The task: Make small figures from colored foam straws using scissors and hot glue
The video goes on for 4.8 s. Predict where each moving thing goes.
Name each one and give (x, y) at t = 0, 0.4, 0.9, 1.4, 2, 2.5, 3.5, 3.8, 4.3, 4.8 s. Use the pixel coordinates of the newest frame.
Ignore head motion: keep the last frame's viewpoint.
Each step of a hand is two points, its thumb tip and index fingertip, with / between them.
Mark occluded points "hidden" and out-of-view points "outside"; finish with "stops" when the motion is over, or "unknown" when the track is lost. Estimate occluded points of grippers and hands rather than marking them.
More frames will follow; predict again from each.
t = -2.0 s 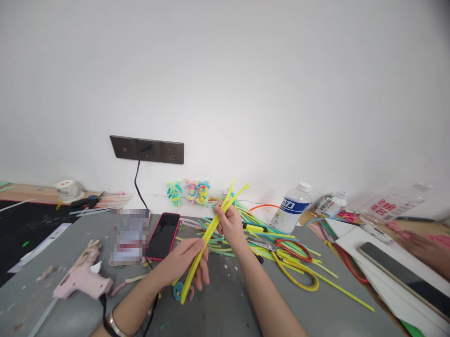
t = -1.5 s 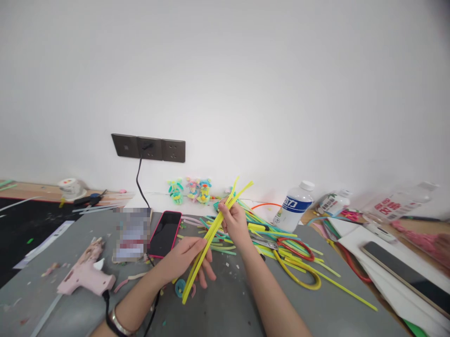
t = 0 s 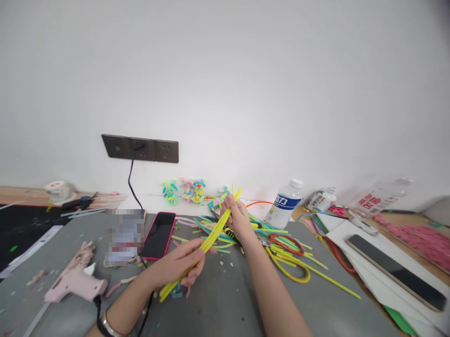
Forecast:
bunch of yellow fuzzy straws: (206, 245) (201, 238) (187, 233) (190, 230) (199, 217) (198, 228) (195, 232) (190, 235) (193, 240) (195, 229)
left hand: (206, 250)/(211, 257) (202, 239)/(198, 254) (194, 226)/(192, 240) (193, 227)/(190, 244) (196, 228)/(190, 245) (198, 229)/(201, 236) (197, 227)/(194, 241) (193, 222)/(194, 238) (198, 230)/(190, 253) (199, 230)/(191, 248)
right hand: (229, 194)/(228, 210) (228, 193)/(226, 196) (200, 220)/(183, 215) (196, 231)/(206, 240) (206, 204)/(208, 218) (210, 210)/(206, 230) (199, 211)/(200, 227) (196, 216)/(193, 221) (197, 217)/(195, 226) (199, 211)/(198, 216)

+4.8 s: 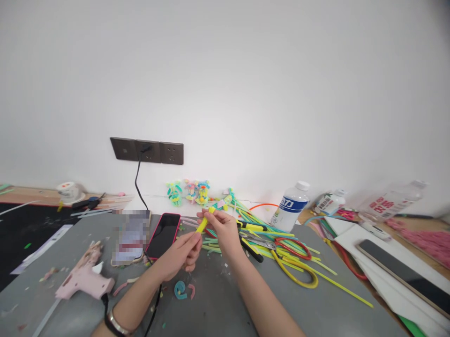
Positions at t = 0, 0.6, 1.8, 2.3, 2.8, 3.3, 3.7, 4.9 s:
bunch of yellow fuzzy straws: (200, 230) (197, 225) (199, 237) (202, 239) (208, 251) (210, 254) (212, 255) (209, 260)
scissors with red and yellow handles: (283, 254) (283, 254) hidden (254, 308) (266, 298) (272, 301) (270, 300) (263, 297)
left hand: (204, 231)/(196, 249) (199, 227)/(197, 241) (201, 233)/(198, 248) (204, 238)/(201, 253) (209, 249)/(205, 266) (209, 251)/(203, 272) (209, 252)/(203, 271) (207, 258)/(198, 276)
right hand: (204, 213)/(203, 218) (252, 220)/(249, 225) unknown

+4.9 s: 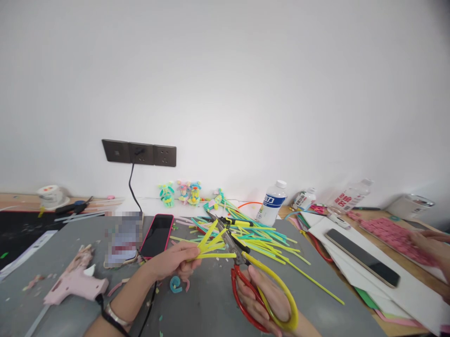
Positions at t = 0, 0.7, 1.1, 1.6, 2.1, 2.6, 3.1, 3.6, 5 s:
bunch of yellow fuzzy straws: (205, 247) (205, 257) (206, 257) (199, 229) (205, 239) (198, 251) stops
scissors with red and yellow handles: (250, 273) (248, 274) (253, 272) (268, 246) (262, 242) stops
short yellow fuzzy straw: hidden hidden hidden hidden hidden hidden (202, 227) (195, 230) (199, 264)
left hand: (202, 250)/(193, 268) (204, 259)/(193, 275) (203, 259)/(191, 275) (202, 236)/(204, 244) (201, 243)/(205, 242) (194, 239)/(199, 235) (193, 233)/(194, 235) (192, 230)/(195, 229) (145, 210)/(145, 201)
right hand: (245, 263)/(247, 297) (262, 252)/(249, 298) (252, 259)/(255, 296) (266, 249)/(272, 252) (233, 218)/(232, 217) (204, 229)/(203, 230) (208, 224)/(208, 230) (198, 228)/(196, 231) (188, 244)/(193, 246)

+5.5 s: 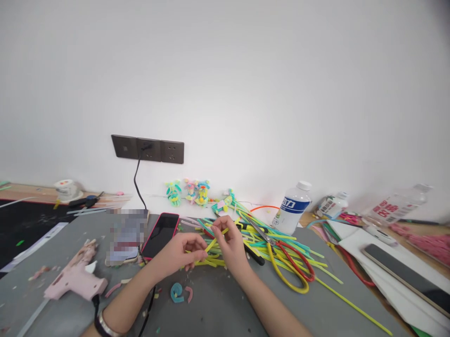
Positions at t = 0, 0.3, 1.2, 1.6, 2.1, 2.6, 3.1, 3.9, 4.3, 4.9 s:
short yellow fuzzy straw: (212, 244) (202, 238) (212, 232) (213, 241) (206, 246) (213, 231) (212, 229) (206, 236) (206, 237) (201, 240)
left hand: (208, 251)/(204, 253) (206, 240)/(201, 247) (205, 236)/(197, 243) (201, 228)/(197, 237) (197, 225)/(195, 231) (202, 232)/(201, 231) (199, 232)/(201, 234) (209, 241)/(199, 251) (210, 242)/(200, 250) (201, 230)/(199, 236)
right hand: (213, 225)/(213, 228) (207, 233)/(203, 235) (204, 233)/(205, 235) (203, 236)/(206, 244) (200, 242)/(196, 242) (207, 228)/(206, 232) (207, 227)/(208, 232) (203, 240)/(200, 240) (205, 232)/(206, 237) (204, 237)/(200, 242)

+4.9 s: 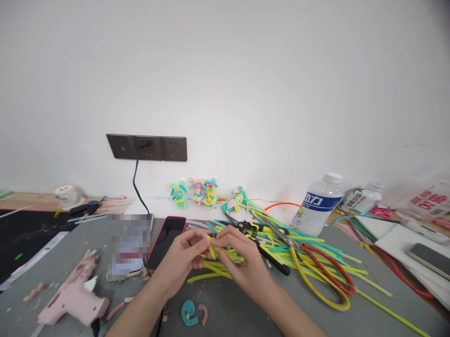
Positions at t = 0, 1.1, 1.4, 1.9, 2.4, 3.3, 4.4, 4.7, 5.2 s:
short yellow fuzzy straw: (212, 250) (218, 250) (219, 250) (219, 251) (220, 254) (218, 258) (214, 241) (216, 244) (218, 247)
left hand: (212, 238)/(210, 244) (217, 246)/(211, 253) (223, 259)/(214, 261) (223, 261)/(215, 264) (224, 264)/(219, 267) (220, 251)/(216, 256) (215, 239)/(210, 240) (218, 246)/(213, 245) (218, 245)/(216, 248)
right hand: (217, 247)/(212, 253) (217, 246)/(216, 250) (216, 252)/(221, 256) (216, 255)/(221, 258) (215, 256)/(221, 255) (217, 247)/(220, 253) (220, 242)/(216, 244) (222, 239)/(219, 244) (221, 240)/(221, 244)

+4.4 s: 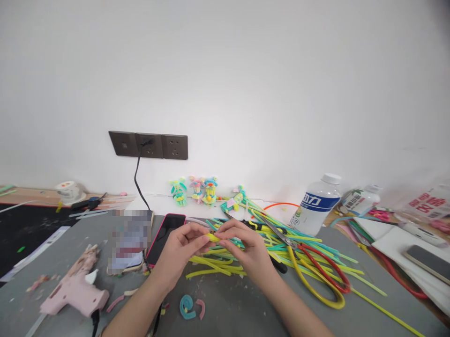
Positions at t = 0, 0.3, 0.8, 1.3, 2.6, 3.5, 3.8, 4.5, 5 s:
short yellow fuzzy straw: (213, 238) (215, 240) (216, 244) (216, 249) (214, 237) stops
left hand: (214, 235)/(209, 236) (217, 242)/(212, 242) (217, 241)/(214, 245) (222, 255)/(217, 256) (217, 240)/(219, 241) (209, 230)/(207, 235) (212, 235)/(207, 240) (217, 244)/(212, 241) (217, 245)/(207, 241)
right hand: (219, 239)/(214, 240) (220, 236)/(217, 241) (219, 236)/(219, 241) (217, 243)/(214, 243) (217, 236)/(216, 237) (219, 236)/(224, 242) (216, 236)/(222, 242) (214, 238)/(219, 247) (213, 242)/(219, 248)

